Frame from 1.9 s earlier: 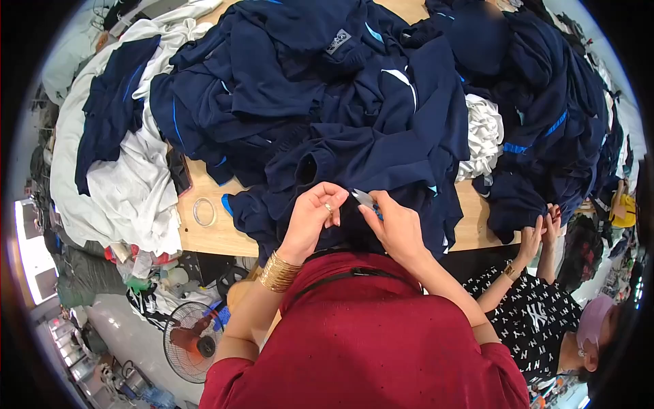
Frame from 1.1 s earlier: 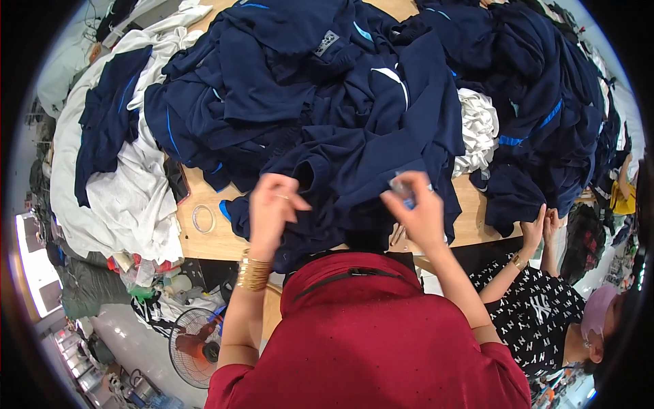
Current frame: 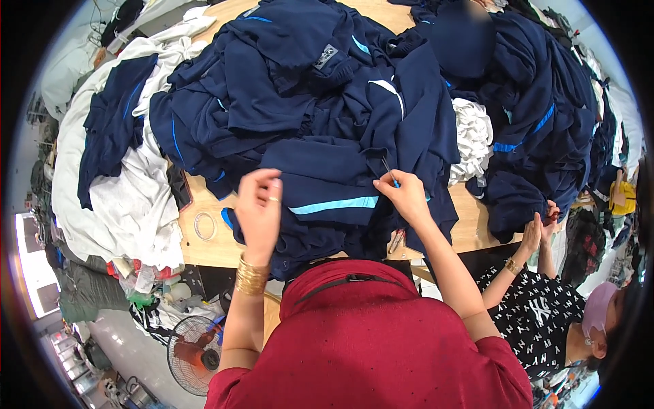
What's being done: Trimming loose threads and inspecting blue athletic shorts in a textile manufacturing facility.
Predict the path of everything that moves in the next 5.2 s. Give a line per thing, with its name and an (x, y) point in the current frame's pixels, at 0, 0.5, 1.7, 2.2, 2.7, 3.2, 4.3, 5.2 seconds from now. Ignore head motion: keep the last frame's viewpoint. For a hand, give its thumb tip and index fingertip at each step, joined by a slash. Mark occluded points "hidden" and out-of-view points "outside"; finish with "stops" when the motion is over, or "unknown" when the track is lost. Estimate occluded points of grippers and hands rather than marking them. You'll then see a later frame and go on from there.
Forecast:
navy athletic shorts with light blue stripes: (327, 199) (339, 196) (327, 199) (329, 189) (348, 186) (344, 191) (337, 157) (351, 194)
blue-handled thread snips: (391, 175) (389, 168) (362, 183) (385, 230) (488, 103) (328, 184) (530, 63) (379, 191)
left hand: (277, 182)/(274, 172) (309, 180)/(317, 177) (278, 169)/(307, 157) (273, 154)/(296, 132) (238, 186)/(243, 175) (320, 243)/(316, 236) (254, 144)/(269, 132) (317, 191)/(326, 187)
right hand: (377, 183)/(385, 184) (387, 178)/(394, 158) (352, 192)/(343, 172) (370, 230)/(370, 224) (471, 101)/(470, 100) (320, 191)/(327, 169) (492, 70)/(488, 52) (363, 202)/(379, 167)

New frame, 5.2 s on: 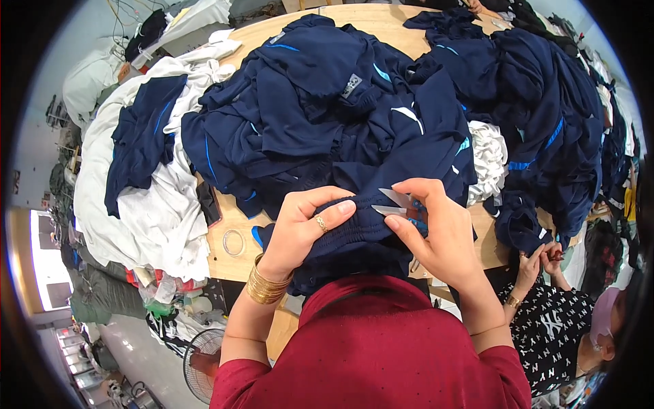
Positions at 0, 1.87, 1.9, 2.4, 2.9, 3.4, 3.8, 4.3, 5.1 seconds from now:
navy athletic shorts with light blue stripes: (378, 210) (367, 216) stops
blue-handled thread snips: (403, 207) (385, 226) (385, 226) (389, 226) (392, 227) (390, 230) (389, 232) (385, 234) (392, 227)
left hand: (349, 207)/(357, 204) (351, 220)/(354, 224) (351, 220)/(354, 224) (350, 223)/(354, 225) (352, 225)/(357, 228) (358, 224)/(357, 230) stops
right hand: (389, 216)/(403, 186) (382, 236)/(389, 218) (381, 236)/(389, 218) (387, 235)/(395, 220) (391, 235)/(398, 220) (386, 238)/(398, 224) (386, 241)/(396, 225) (385, 245)/(392, 225) (390, 235)/(397, 221)

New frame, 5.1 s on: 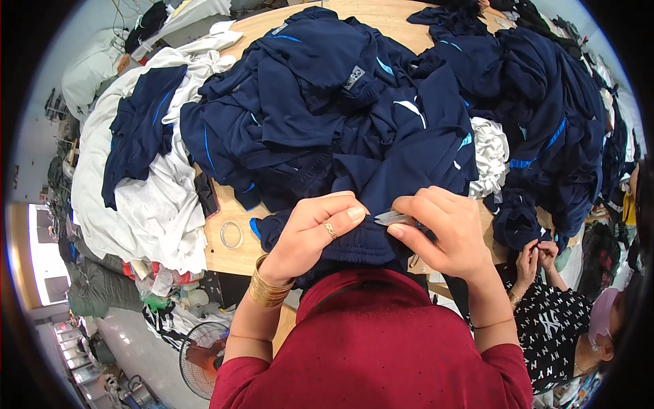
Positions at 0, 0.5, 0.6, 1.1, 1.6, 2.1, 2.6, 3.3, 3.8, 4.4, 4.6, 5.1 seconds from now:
blue-handled thread snips: (396, 219) (392, 222) (392, 222) (390, 222) (403, 209) (421, 211) (425, 204) (411, 248) (422, 231) (405, 239) stops
left hand: (358, 212)/(358, 225) (361, 213)/(362, 222) (362, 213)/(361, 220) (361, 212)/(361, 220) (363, 212)/(357, 223) (364, 207)/(356, 215) (372, 235)/(370, 236) (380, 231)/(375, 235) (377, 228)/(375, 232) (377, 225)/(372, 229) (376, 227)/(377, 228) (373, 225)/(376, 225)
right hand: (393, 227)/(402, 213) (391, 231)/(401, 217) (392, 230)/(402, 216) (392, 232)/(400, 214) (398, 219)/(406, 207) (390, 229)/(396, 222) (397, 221)/(401, 215) (393, 250)/(396, 233) (404, 250)/(420, 215) (395, 252)/(413, 234) (395, 250)/(413, 235) (399, 248)/(412, 232)

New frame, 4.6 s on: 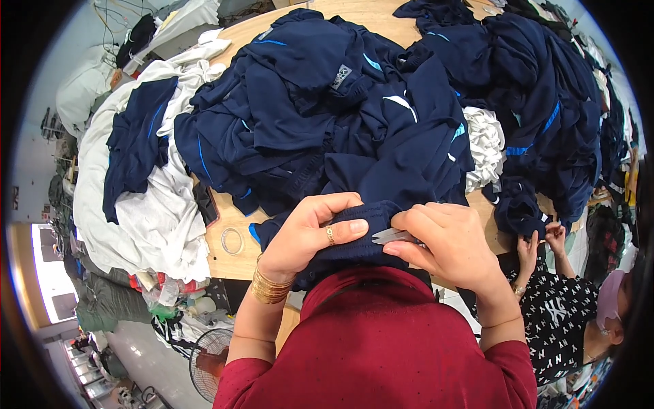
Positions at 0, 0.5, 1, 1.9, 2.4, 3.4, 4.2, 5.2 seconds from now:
blue-handled thread snips: (396, 236) (399, 234) (398, 239) (397, 239) (429, 207) (424, 219) (406, 246) (396, 248)
left hand: (366, 226)/(368, 226) (362, 223)/(367, 223) (362, 222)/(367, 222) (360, 220)/(365, 221) (360, 221)/(362, 225) (368, 239)/(375, 232) (369, 242)/(366, 239) (365, 232)/(363, 237)
right hand: (388, 247)/(405, 231) (391, 245)/(404, 228) (392, 251)/(406, 231) (390, 252)/(405, 231) (408, 220)/(421, 201) (403, 241)/(419, 203) (394, 251)/(394, 234) (389, 260)/(400, 240)

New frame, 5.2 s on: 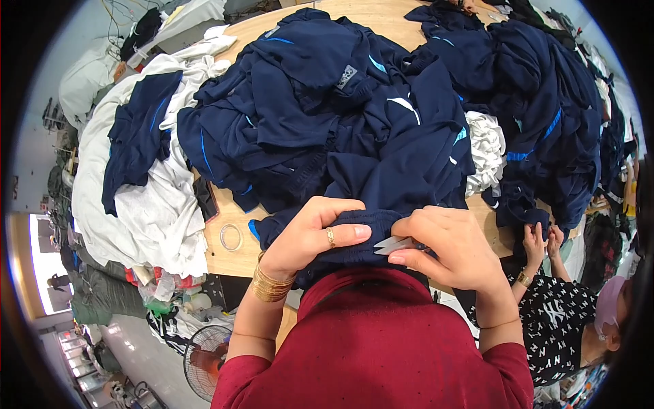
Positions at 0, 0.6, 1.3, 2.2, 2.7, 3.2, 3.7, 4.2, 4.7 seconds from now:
navy athletic shorts with light blue stripes: (378, 215) (379, 214) (377, 218) (379, 210) (379, 210) (385, 216) (395, 217) (399, 212) (396, 209)
blue-handled thread snips: (399, 244) (396, 245) (407, 222) (407, 225) (405, 228) (431, 215) (496, 176) (494, 172) (473, 180)
left hand: (368, 228)/(366, 234) (373, 230)/(367, 236) (370, 234)/(367, 238) (376, 233)/(368, 227) (376, 235)/(370, 225) (375, 237)/(368, 234) (357, 240)/(349, 237) (356, 208)/(351, 210) (358, 202)/(350, 207)
right hand: (392, 257)/(403, 237) (391, 256)/(407, 240) (384, 244)/(383, 230) (381, 244)/(386, 233) (379, 248)/(391, 235) (399, 228)/(407, 225) (467, 184)/(468, 179) (469, 175)/(469, 178) (447, 181)/(456, 191)

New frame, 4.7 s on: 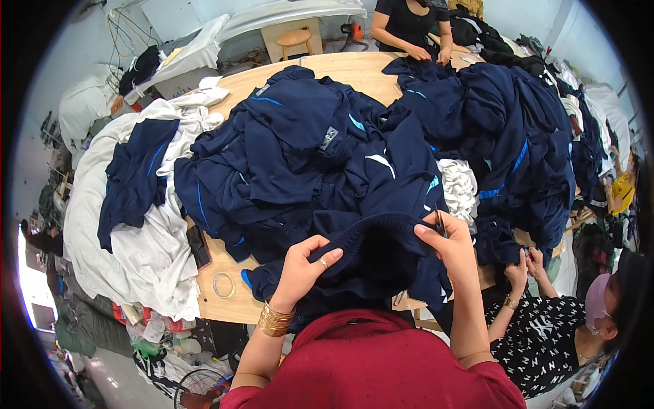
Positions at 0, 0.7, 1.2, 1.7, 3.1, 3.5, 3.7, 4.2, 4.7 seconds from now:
blue-handled thread snips: (439, 224) (433, 231) stops
left hand: (340, 252)/(334, 256) (340, 255)/(334, 255) (341, 256)/(336, 256) (340, 257)/(335, 257) (341, 255)/(337, 256) (341, 255)/(336, 257) (337, 254)/(332, 255) (321, 257)/(318, 260) (323, 258)/(321, 260)
right hand: (417, 227)/(425, 235) (411, 231)/(424, 235) stops

